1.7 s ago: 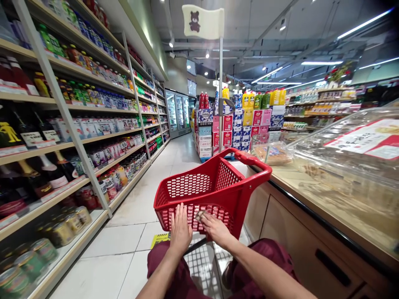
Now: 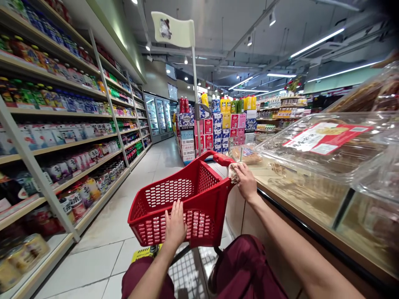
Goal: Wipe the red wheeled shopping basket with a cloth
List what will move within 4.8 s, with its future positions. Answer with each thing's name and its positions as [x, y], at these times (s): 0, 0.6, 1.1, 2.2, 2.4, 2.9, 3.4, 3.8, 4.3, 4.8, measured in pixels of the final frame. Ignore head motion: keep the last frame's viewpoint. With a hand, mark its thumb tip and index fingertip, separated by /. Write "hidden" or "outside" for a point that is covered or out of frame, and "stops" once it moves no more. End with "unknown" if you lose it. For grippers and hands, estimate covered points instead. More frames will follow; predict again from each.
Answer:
small white cloth: [234, 173] [211, 186] [217, 181] [209, 184] [216, 179] [213, 182] [207, 189] [197, 196] [187, 202] [191, 196]
left hand: [180, 222]/[181, 202] [182, 222]/[181, 202] [182, 223]/[181, 202] [180, 224]/[181, 203] [179, 224]/[180, 203] [177, 227]/[175, 206] [173, 226]/[172, 206] [172, 227]/[170, 208] [165, 230]/[163, 210] [159, 232]/[156, 212]
right hand: [234, 179]/[228, 171] [218, 182]/[213, 180] [217, 180]/[213, 180] [213, 188]/[208, 180] [217, 185]/[210, 178] [210, 186]/[207, 182] [212, 188]/[208, 182] [204, 194]/[198, 188] [195, 199]/[189, 193] [192, 199]/[187, 193]

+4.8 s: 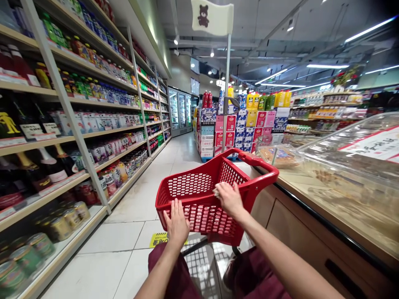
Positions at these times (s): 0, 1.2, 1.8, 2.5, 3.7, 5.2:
small white cloth: [217, 191] [171, 204] [189, 200] [181, 199] [190, 198] [191, 196]
left hand: [184, 220]/[181, 201] [173, 207]/[176, 199] [180, 210]/[184, 200] [178, 208]/[182, 197] [182, 207]/[187, 197] [191, 203]/[194, 194]
right hand: [218, 194]/[213, 187] [222, 193]/[221, 182] [217, 198]/[215, 193] [220, 197]/[218, 192] [225, 195]/[222, 189] [226, 198]/[222, 191]

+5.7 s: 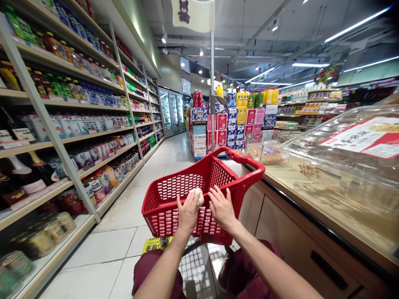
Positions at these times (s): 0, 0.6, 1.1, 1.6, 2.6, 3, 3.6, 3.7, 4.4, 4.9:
small white cloth: [198, 197] [188, 204] [221, 186] [233, 176] [227, 179] [219, 183] [215, 186] [211, 191] [245, 178] [230, 211]
left hand: [191, 205]/[195, 196] [186, 211]/[187, 197] [185, 215]/[184, 198] [190, 214]/[189, 198] [189, 215]/[189, 198] [189, 216]/[189, 199] [190, 216]/[189, 198] [189, 216]/[189, 199] [190, 216]/[189, 198] [190, 224]/[191, 205]
right hand: [212, 200]/[209, 193] [188, 205]/[184, 197] [218, 190]/[213, 187] [236, 183]/[230, 178] [236, 183]/[229, 178] [226, 189]/[218, 184] [215, 191]/[212, 184] [213, 190]/[211, 188] [251, 194]/[243, 188] [238, 207]/[228, 202]

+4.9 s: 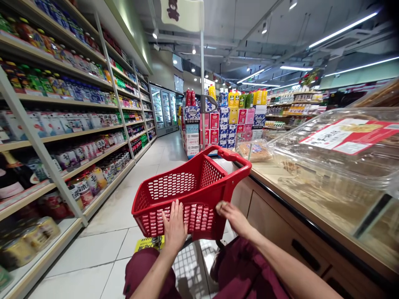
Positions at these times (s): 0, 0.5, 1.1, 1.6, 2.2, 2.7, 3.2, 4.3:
small white cloth: [220, 208] [201, 197] [159, 233] [150, 217] [184, 221] [206, 192] [217, 208] [214, 177]
left hand: [181, 223]/[182, 204] [174, 235]/[176, 216] [139, 246]/[139, 226] [137, 244]/[135, 228] [162, 231]/[163, 213] [181, 225]/[182, 207] [195, 218]/[199, 202] [190, 211]/[188, 194]
right hand: [227, 204]/[218, 200] [207, 207]/[199, 202] [154, 234]/[149, 230] [152, 230]/[145, 226] [180, 223]/[176, 219] [206, 208]/[201, 205] [221, 204]/[216, 202] [222, 178]/[215, 176]

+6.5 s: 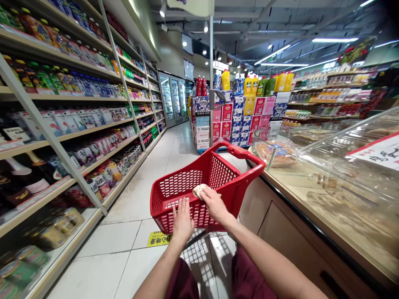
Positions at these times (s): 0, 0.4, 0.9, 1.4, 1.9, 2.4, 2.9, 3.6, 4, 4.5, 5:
small white cloth: [199, 191] [194, 193] [198, 193] [192, 197] [186, 201] [172, 204] [162, 206] [191, 198] [196, 196] [187, 199] [173, 203]
left hand: [188, 220]/[188, 201] [186, 219]/[185, 201] [199, 199]/[199, 191] [185, 205]/[189, 197] [179, 209]/[182, 200] [171, 211]/[175, 202] [165, 213]/[168, 203] [183, 208]/[188, 198] [187, 207]/[192, 197] [180, 209]/[184, 200] [171, 209]/[176, 201]
right hand: [208, 197]/[200, 191] [201, 200]/[195, 192] [205, 197]/[202, 186] [209, 199]/[204, 189] [211, 201]/[204, 193] stops

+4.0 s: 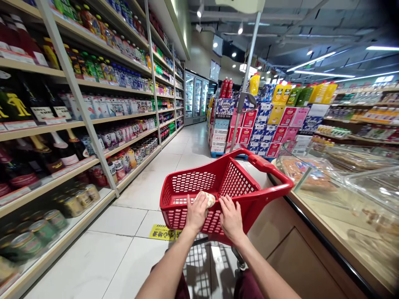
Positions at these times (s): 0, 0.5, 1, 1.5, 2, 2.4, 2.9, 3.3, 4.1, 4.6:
red wheeled shopping basket: [216, 198] [216, 198] [216, 195] [213, 191] [211, 192] [210, 189] [208, 187] [211, 186] stops
small white cloth: [209, 199] [199, 201] [185, 201] [213, 214] [223, 222] [214, 224] [212, 220] [207, 217] [199, 210] [213, 214]
left hand: [199, 209]/[205, 200] [191, 210]/[196, 200] [182, 207]/[187, 200] [207, 218]/[214, 212] [214, 228]/[222, 222] [204, 224]/[210, 220] [218, 229]/[220, 217] [203, 222]/[211, 215] [200, 217]/[206, 209] [205, 220]/[213, 213]
right hand: [225, 212]/[219, 199] [226, 211]/[219, 199] [225, 209]/[219, 196] [223, 201]/[218, 199] [228, 207]/[229, 197] [231, 204]/[231, 197] [232, 210]/[232, 201] [234, 212]/[231, 203] [232, 207]/[232, 201] [232, 208]/[232, 202]

